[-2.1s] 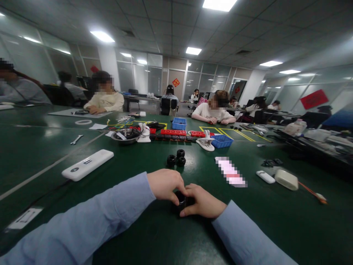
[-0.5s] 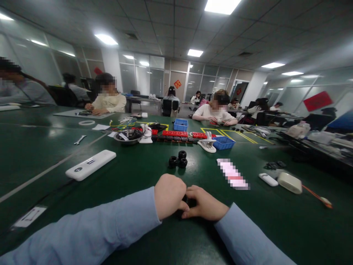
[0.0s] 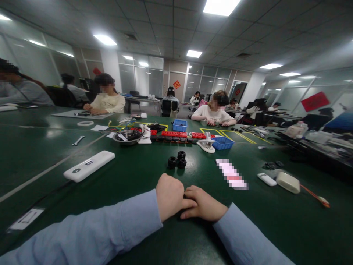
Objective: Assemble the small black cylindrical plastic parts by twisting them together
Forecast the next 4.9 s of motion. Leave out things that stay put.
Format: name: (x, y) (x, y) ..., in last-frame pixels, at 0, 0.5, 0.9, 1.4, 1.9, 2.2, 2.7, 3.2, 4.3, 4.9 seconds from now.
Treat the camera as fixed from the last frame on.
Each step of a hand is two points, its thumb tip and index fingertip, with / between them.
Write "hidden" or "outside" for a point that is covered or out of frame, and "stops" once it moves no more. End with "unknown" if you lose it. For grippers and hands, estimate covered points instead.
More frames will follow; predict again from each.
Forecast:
black cylindrical plastic part: (183, 205) (182, 206) (183, 205) (183, 205) (182, 201) (180, 199) (182, 199) hidden (180, 197) (180, 199)
left hand: (200, 202)/(175, 197) (195, 200)/(189, 189) (180, 215)/(194, 204) (180, 211)/(192, 204) (182, 212)/(184, 197) (182, 207)/(178, 194) (190, 204)/(174, 191) (197, 197)/(171, 194) (193, 207)/(199, 188) (175, 202)/(187, 194)

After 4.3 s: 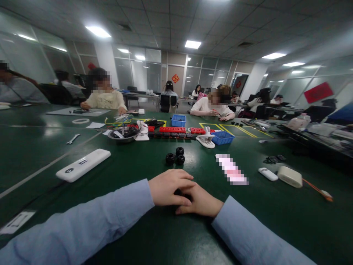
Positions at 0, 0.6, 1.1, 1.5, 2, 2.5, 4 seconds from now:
black cylindrical plastic part: (178, 196) (177, 198) (177, 198) (176, 198) (178, 198) (179, 203) (174, 202)
left hand: (190, 207)/(196, 186) (171, 202)/(184, 193) (174, 202)/(183, 193) (176, 205)/(178, 192) (182, 203)/(170, 193) (186, 192)/(169, 186) (172, 209)/(180, 191)

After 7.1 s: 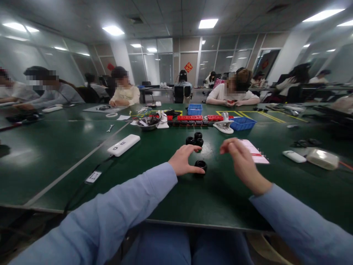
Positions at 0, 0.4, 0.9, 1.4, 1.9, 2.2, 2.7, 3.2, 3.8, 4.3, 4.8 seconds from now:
left hand: (204, 173)/(202, 152) (199, 169)/(210, 161) (201, 172)/(207, 162) (207, 174)/(195, 161) (209, 164)/(191, 158) (201, 166)/(207, 159) (194, 169)/(209, 165) (194, 172)/(205, 164) (200, 174)/(198, 163) (209, 171)/(193, 161) (208, 166)/(200, 157)
right hand: (221, 148)/(214, 150) (206, 177)/(199, 163) (202, 179)/(199, 167) (197, 178)/(203, 169) (195, 178)/(201, 169) (198, 181)/(195, 165) (199, 181)/(195, 169) (199, 181)/(194, 168) (199, 180)/(197, 171) stops

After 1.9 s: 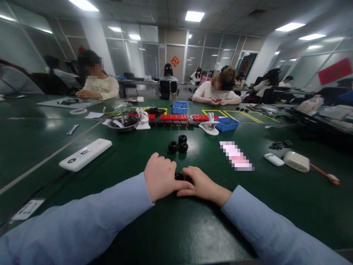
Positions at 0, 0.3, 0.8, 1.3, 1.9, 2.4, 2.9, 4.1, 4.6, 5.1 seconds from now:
left hand: (192, 182)/(172, 172) (182, 186)/(190, 174) (174, 188)/(192, 182) (174, 192)/(188, 180) (182, 195)/(179, 178) (193, 189)/(174, 177) (191, 186)/(183, 171) (179, 190)/(185, 180) (185, 190)/(176, 179) (189, 186)/(174, 177)
right hand: (176, 198)/(184, 184) (179, 202)/(176, 178) (181, 201)/(177, 184) (181, 201)/(175, 183) (181, 200)/(180, 186) (180, 200)/(183, 187) (180, 199)/(181, 187) (180, 200)/(175, 182) (179, 200)/(181, 187) (179, 200)/(183, 188)

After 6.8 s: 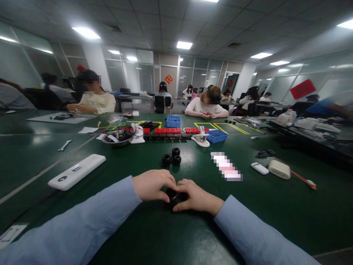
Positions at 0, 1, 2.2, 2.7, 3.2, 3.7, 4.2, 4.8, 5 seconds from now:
left hand: (169, 202)/(180, 193) (181, 202)/(168, 191) (174, 213)/(187, 200) (177, 217)/(184, 198) (180, 217)/(176, 196) (183, 208)/(173, 194) (192, 201)/(169, 189) (170, 206)/(184, 196) (171, 207)/(184, 196)
right hand: (174, 214)/(168, 197) (173, 214)/(176, 200) (178, 218)/(175, 205) (177, 218)/(172, 203) (177, 218)/(174, 204) (175, 217)/(177, 203) (173, 212)/(180, 202) (177, 218)/(172, 203) (177, 218)/(172, 203)

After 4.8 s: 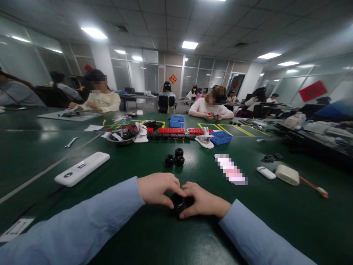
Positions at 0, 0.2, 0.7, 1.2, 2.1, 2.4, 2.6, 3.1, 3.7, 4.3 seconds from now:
left hand: (173, 208)/(187, 199) (173, 209)/(187, 198) (175, 211)/(186, 198) (178, 214)/(180, 198) (189, 205)/(171, 192) (176, 208)/(185, 194) (174, 206)/(182, 198) (176, 208)/(183, 196) (185, 211)/(173, 193) (193, 209)/(173, 194)

